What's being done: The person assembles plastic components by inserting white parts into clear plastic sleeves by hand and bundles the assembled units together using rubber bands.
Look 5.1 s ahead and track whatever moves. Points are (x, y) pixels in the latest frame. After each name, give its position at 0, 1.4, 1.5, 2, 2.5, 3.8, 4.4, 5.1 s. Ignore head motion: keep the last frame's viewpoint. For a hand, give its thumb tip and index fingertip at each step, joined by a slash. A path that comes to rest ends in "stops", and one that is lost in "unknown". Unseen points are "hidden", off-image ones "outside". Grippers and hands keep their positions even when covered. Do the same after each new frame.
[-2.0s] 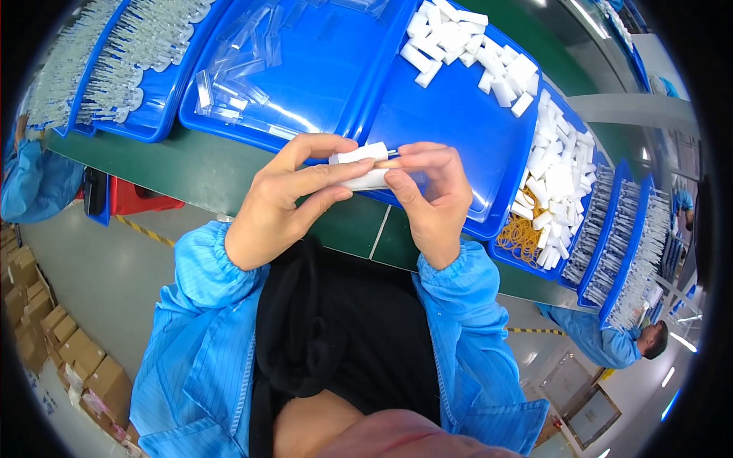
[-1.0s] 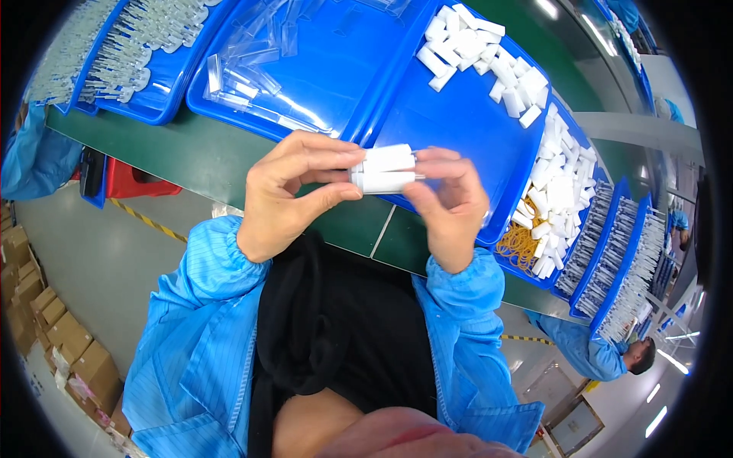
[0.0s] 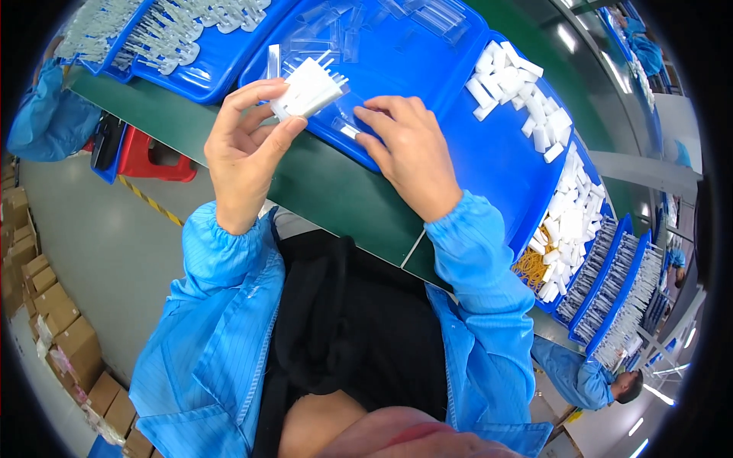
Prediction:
bundle of white foam parts on a pronged holder: (307, 90) (408, 169) (406, 170) (414, 168) (418, 169) (418, 180) (351, 127) (398, 161)
clear plastic sleeve: (347, 127) (449, 173) (448, 174) (454, 187) (456, 195) (430, 188) hidden hidden
clear plastic sleeve: hidden hidden hidden hidden hidden hidden (403, 17) (459, 150)
left hand: (303, 123)/(283, 87) (390, 190)/(410, 160) (386, 191)/(410, 163) (391, 190)/(404, 148) (393, 191)/(406, 154) (392, 204)/(402, 163) (341, 157)/(333, 116) (380, 188)/(389, 151)
right hand: (369, 137)/(367, 117) (441, 177)/(465, 157) (437, 181)/(461, 161) (443, 185)/(456, 172) (438, 196)/(453, 176) (423, 200)/(445, 183) (426, 45)/(407, 26) (475, 153)/(479, 120)

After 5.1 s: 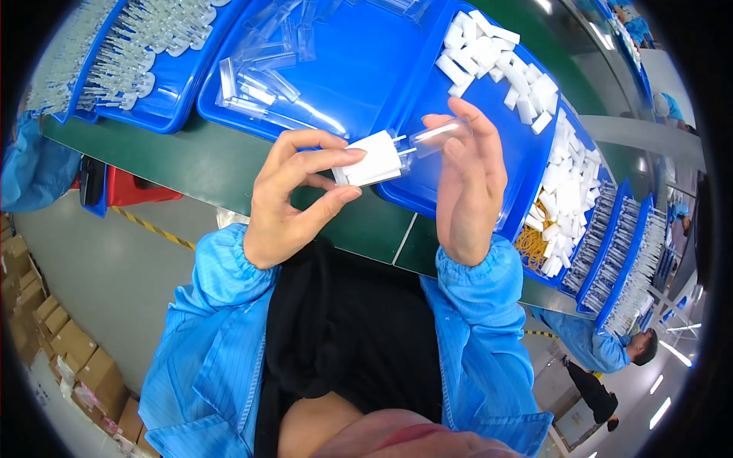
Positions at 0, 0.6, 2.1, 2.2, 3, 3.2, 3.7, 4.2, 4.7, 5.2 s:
bundle of white foam parts on a pronged holder: (369, 160) (383, 168) (384, 169) (381, 168) (390, 181) (389, 178) (355, 148) (296, 123) (308, 131) (360, 154)
clear plastic sleeve: (434, 139) (438, 164) (426, 176) (421, 181) (400, 193) (400, 189) hidden hidden hidden hidden
clear plastic sleeve: hidden hidden hidden hidden hidden hidden hidden (383, 44) (367, 41) (418, 140)
left hand: (354, 192)/(356, 153) (365, 195)/(377, 160) (357, 190)/(362, 147) (354, 189)/(361, 149) (358, 196)/(365, 157) (359, 193)/(365, 153) (345, 180)/(344, 138) (299, 156)/(282, 118) (306, 162)/(293, 123) (349, 190)/(356, 156)
right hand: (452, 140)/(453, 101) (441, 170)/(456, 136) (428, 184)/(433, 153) (424, 191)/(429, 161) (413, 199)/(429, 175) (414, 195)/(429, 171) (424, 77)/(421, 59) (403, 43)/(389, 24) (369, 47)/(369, 25) (413, 147)/(436, 122)

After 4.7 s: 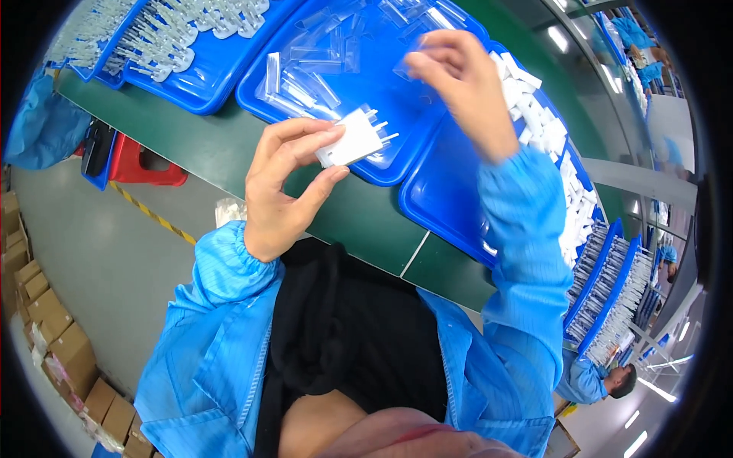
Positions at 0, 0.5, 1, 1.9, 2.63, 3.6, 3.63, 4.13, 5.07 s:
bundle of white foam parts on a pronged holder: (349, 139) (393, 168) (396, 169) (395, 183) (415, 186) (404, 197) (404, 198) (405, 216) (408, 235)
clear plastic sleeve: (412, 64) (447, 163) (442, 180) (436, 188) (423, 196) hidden hidden hidden hidden
left hand: (342, 168)/(339, 128) (377, 199)/(392, 169) (379, 196)/(401, 167) (380, 204)/(400, 183) (381, 201)/(391, 169) (406, 215)/(408, 155) (408, 220)/(414, 164) (420, 250)/(434, 213) (416, 284)/(416, 261)
right hand: (414, 71)/(416, 50) (443, 168)/(463, 149) (443, 187)/(471, 172) (429, 193)/(453, 175) (432, 198)/(450, 184) (433, 192)/(437, 168) (438, 190)/(439, 165) (425, 224)/(427, 190) (453, 211)/(452, 193)

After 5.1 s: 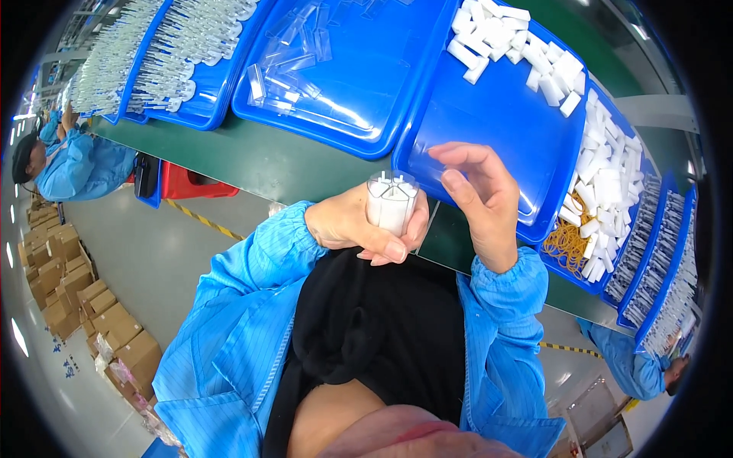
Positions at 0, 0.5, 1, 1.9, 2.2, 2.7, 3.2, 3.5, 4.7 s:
bundle of white foam parts on a pronged holder: (391, 205) (408, 193) (419, 198) (421, 185) (422, 183) (426, 186) (448, 186) (468, 219) (426, 191)
yellow rubber band: hidden hidden hidden hidden (580, 234) (585, 218) hidden hidden hidden
left hand: (401, 257)/(407, 233) (431, 225)/(445, 203) (440, 230)/(441, 219) (443, 223)/(437, 201) (452, 223)/(460, 185) (471, 223)/(454, 207) (468, 240)/(466, 220) (466, 255)/(471, 237) (429, 201)/(442, 199)
right hand: (445, 174)/(446, 155) (425, 205)/(429, 147) (457, 180)/(448, 160) (578, 242)/(588, 235) (585, 236)/(591, 236) (582, 224)/(590, 222) (469, 191)/(515, 137) (431, 259)/(445, 169) (437, 305)/(403, 282)

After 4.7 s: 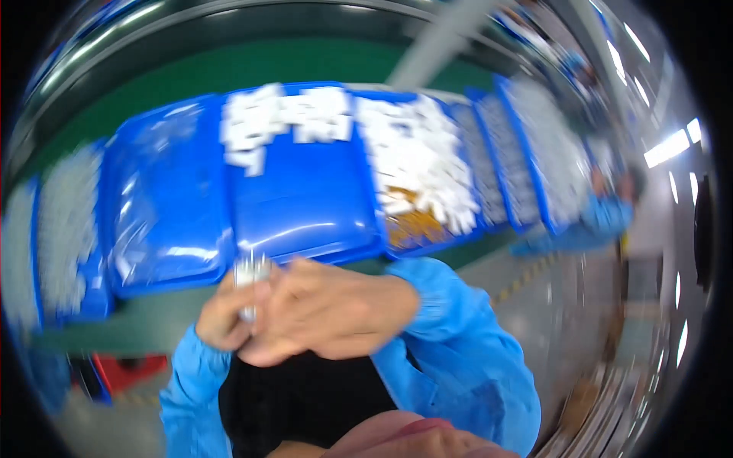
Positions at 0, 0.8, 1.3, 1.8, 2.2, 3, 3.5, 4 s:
bundle of white foam parts on a pronged holder: (252, 284) (288, 264) (296, 275) (309, 288) (314, 289) (316, 295) (301, 274) (309, 289)
yellow rubber band: hidden hidden (287, 288) (299, 295) (305, 297) (303, 305) (298, 288) (303, 296)
left hand: (265, 288)/(278, 280) (281, 261)/(270, 200) (297, 286)/(293, 256) (317, 308)/(310, 285) (311, 305)/(305, 285) (310, 305)/(306, 281) (318, 293)/(300, 267) (322, 311)/(315, 286)
right hand: (303, 353)/(269, 351) (281, 286)/(278, 246) (326, 358)/(331, 315) (330, 359)/(348, 319) (345, 359)/(360, 315) (340, 361)/(361, 322) (323, 282)/(327, 265) (336, 349)/(343, 316)

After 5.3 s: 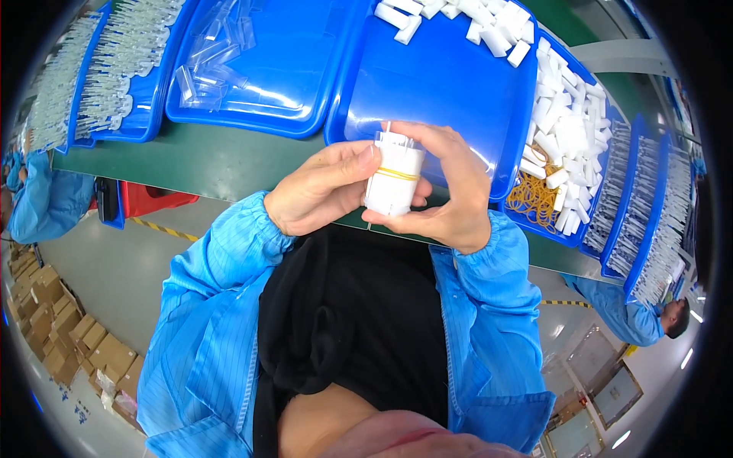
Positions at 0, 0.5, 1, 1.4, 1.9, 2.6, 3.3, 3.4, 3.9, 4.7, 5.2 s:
bundle of white foam parts on a pronged holder: (394, 176) (397, 162) (391, 133) (291, 118) (182, 212) outside hidden hidden hidden hidden hidden
yellow rubber band: (396, 174) (404, 162) (408, 141) (362, 115) hidden hidden hidden hidden hidden hidden hidden
pile of clear plastic sleeves: (214, 55) (214, 55) (214, 55) (214, 55) (214, 55) (214, 55) (214, 55) (277, 11) (238, 47) (260, 46) (260, 46)
translucent pronged holder: hidden hidden hidden hidden hidden hidden hidden hidden hidden (153, 52) (240, 84)
left hand: (372, 140)/(418, 158) (387, 144)/(409, 142) (394, 125)/(407, 124) (362, 105)/(361, 42) (193, 128)/(261, 49) (192, 108)/(172, 93) outside outside (193, 36)/(192, 19) (157, 59)/(157, 45) (239, 113)/(231, 94)
right hand: (373, 208)/(400, 126) (382, 199)/(408, 106) (391, 172)/(413, 85) (401, 116)/(399, 79) (302, 147)/(293, 126) outside outside outside (333, 22)/outside (436, 64)/(441, 55) (447, 78)/(453, 60)

